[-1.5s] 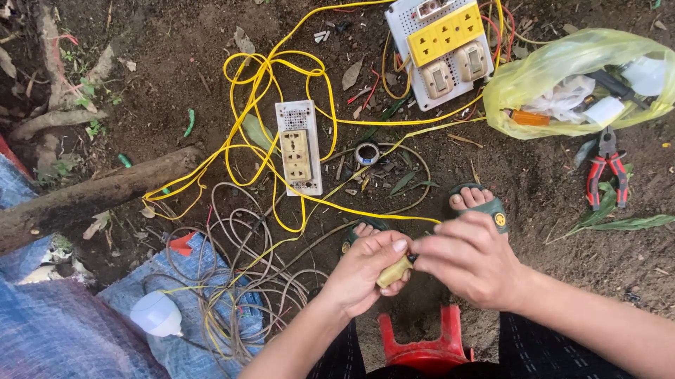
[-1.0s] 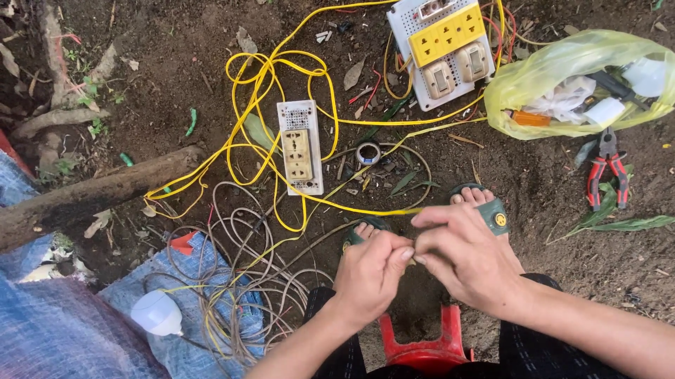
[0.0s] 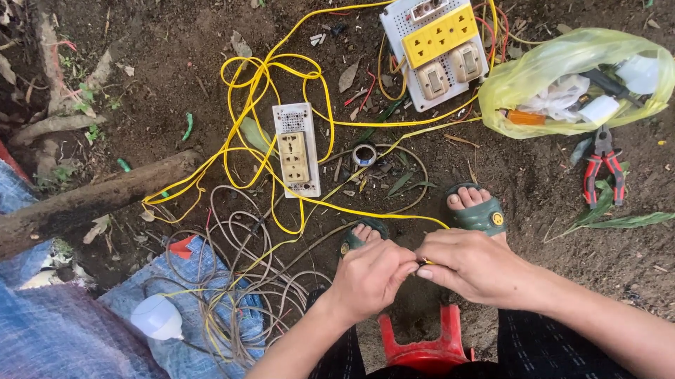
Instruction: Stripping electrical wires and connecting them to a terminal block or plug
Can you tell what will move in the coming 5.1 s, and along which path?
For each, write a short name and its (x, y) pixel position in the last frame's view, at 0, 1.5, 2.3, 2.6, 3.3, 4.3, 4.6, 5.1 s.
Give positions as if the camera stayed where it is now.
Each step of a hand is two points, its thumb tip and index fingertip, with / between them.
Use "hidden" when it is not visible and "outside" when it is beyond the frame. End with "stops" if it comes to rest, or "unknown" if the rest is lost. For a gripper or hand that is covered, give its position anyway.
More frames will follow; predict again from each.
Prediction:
beige two-pin plug: (407, 263) (386, 272) (379, 260) (381, 260) (389, 257) (386, 262) (387, 270) (391, 273)
left hand: (414, 265)/(410, 262) (391, 247)/(398, 240) (396, 270)/(396, 256) (396, 271)/(397, 257) (399, 264)/(397, 251) (398, 273)/(402, 257) (397, 281)/(403, 264) (397, 275)/(402, 266)
right hand: (418, 274)/(433, 272) (409, 267)/(404, 253) (406, 268)/(409, 267) (408, 266)/(406, 260) (407, 264)/(405, 254) (423, 247)/(414, 240) (419, 271)/(407, 261) (417, 271)/(413, 264)

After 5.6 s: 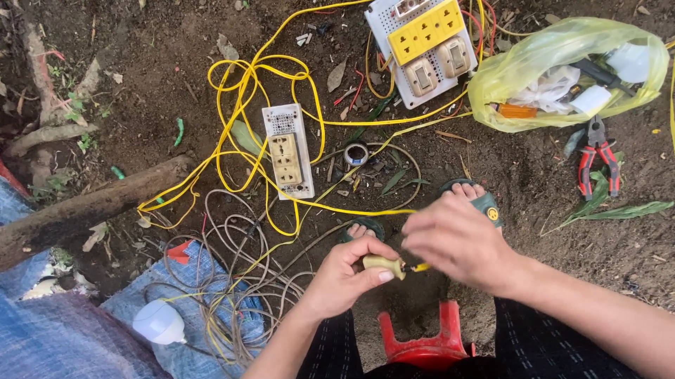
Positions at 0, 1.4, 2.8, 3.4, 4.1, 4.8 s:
beige two-pin plug: (384, 265) (393, 260) (375, 201) (379, 198) (415, 205) (411, 210)
left hand: (393, 275)/(397, 261) (402, 266)/(405, 251) (395, 219)/(400, 222) (392, 221)/(397, 223) (410, 233)/(412, 225) (398, 237)/(401, 234)
right hand: (412, 255)/(404, 245) (412, 252)/(418, 265) (397, 214)/(398, 220) (413, 197)/(407, 181) (417, 205)/(403, 177) (409, 208)/(409, 187)

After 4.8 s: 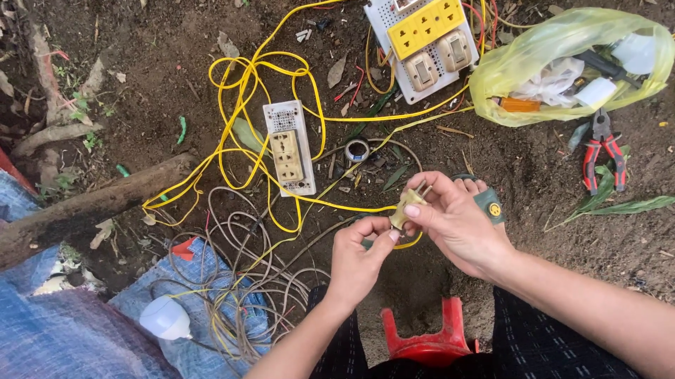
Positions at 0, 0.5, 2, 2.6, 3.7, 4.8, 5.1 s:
beige two-pin plug: (408, 207) (409, 207) (409, 210) (407, 235) (381, 231) (395, 232) (386, 239)
long yellow electrical wire: (359, 210) (353, 211) (355, 212) (343, 207) (359, 206) stops
left hand: (395, 234)/(398, 231) (393, 229)/(392, 234) (396, 236)/(399, 234) (412, 257)/(426, 230) (391, 234)/(393, 213) (398, 238)/(405, 223) (398, 245)/(398, 220)
right hand: (405, 206)/(406, 185) (406, 207)/(409, 187) (410, 206)/(402, 190) (401, 212)/(385, 209) (408, 228)/(398, 224) (415, 233)/(413, 236) (412, 231)/(404, 227)

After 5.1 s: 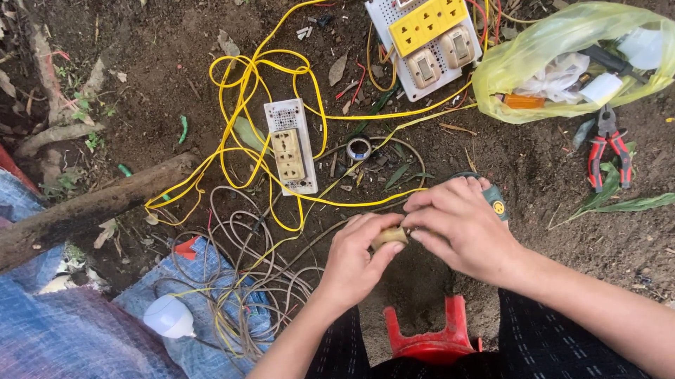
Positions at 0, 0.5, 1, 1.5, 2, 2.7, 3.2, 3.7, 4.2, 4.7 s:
left hand: (401, 244)/(401, 218) (397, 249)/(390, 221) (400, 254)/(398, 225) (400, 239)/(411, 233) (398, 243)/(399, 227) (399, 251)/(393, 229) (401, 259)/(398, 232) (402, 259)/(400, 233) (400, 245)/(407, 230) (397, 239)/(394, 225)
right hand: (416, 230)/(408, 226) (419, 235)/(410, 233) (417, 240)/(423, 246) (418, 237)/(419, 243) (414, 222)/(409, 225) (415, 231)/(401, 226) (419, 249)/(404, 245) (414, 248)/(413, 245) (416, 237)/(420, 241) (422, 227)/(410, 210)

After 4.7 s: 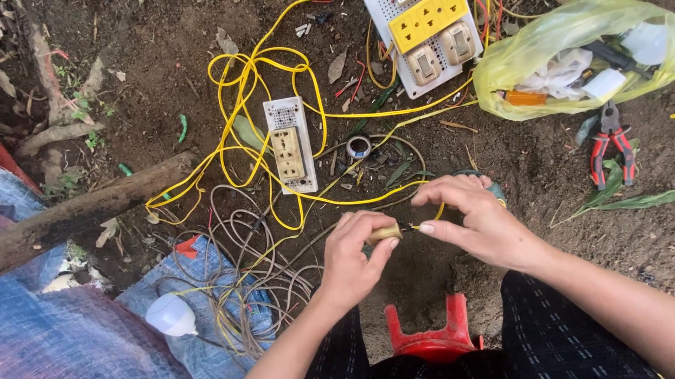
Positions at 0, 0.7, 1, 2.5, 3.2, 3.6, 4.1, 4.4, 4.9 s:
beige two-pin plug: (385, 233) (380, 231) (380, 215) (395, 219) (397, 223) (396, 221) (393, 219) (398, 224) (402, 243)
long yellow electrical wire: (363, 202) (362, 201) (390, 188) (361, 207) (363, 208) (362, 208) (361, 206) (358, 208) (358, 218)
left hand: (397, 238)/(394, 224) (394, 235)/(390, 217) (401, 235)/(400, 212) (407, 264)/(396, 262) (406, 261)/(393, 267) (395, 258)/(401, 264) (403, 253)/(386, 263) (389, 252)/(390, 261) (402, 267)/(404, 268)
right hand: (422, 226)/(410, 209) (418, 228)/(413, 224) (421, 227)/(410, 225) (406, 260)/(407, 256) (404, 269)/(414, 264) (414, 271)/(426, 274) (408, 242)/(417, 246) (414, 249)/(415, 250) (417, 275)/(418, 269)

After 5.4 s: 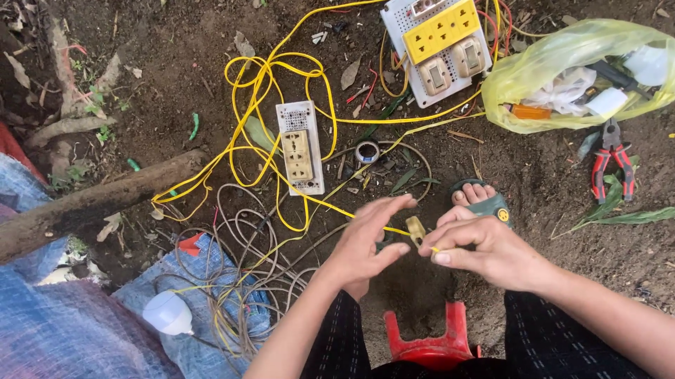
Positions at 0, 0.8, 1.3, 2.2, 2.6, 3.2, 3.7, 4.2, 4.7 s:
beige two-pin plug: (416, 227) (396, 234) (397, 235) (395, 235) (395, 216) (397, 218) (405, 225) (389, 221) (392, 228)
long yellow electrical wire: (352, 216) (363, 208) (365, 206) (353, 212) (346, 210) (343, 207) (349, 206) (340, 205) (342, 208)
left hand: (408, 248)/(413, 200) (410, 240)/(416, 219) (408, 247)/(414, 220) (399, 244)/(395, 215) (398, 232)/(378, 196) (404, 234)/(378, 193) (412, 239)/(391, 206) (397, 230)/(377, 203) (399, 236)/(382, 210)
right hand: (434, 255)/(431, 266) (441, 237)/(424, 230) (437, 232)/(431, 228) (443, 237)/(432, 238) (433, 242)/(424, 240) (428, 251)/(421, 233) (433, 247)/(425, 228) (431, 232)/(415, 227) (431, 230)/(423, 231)

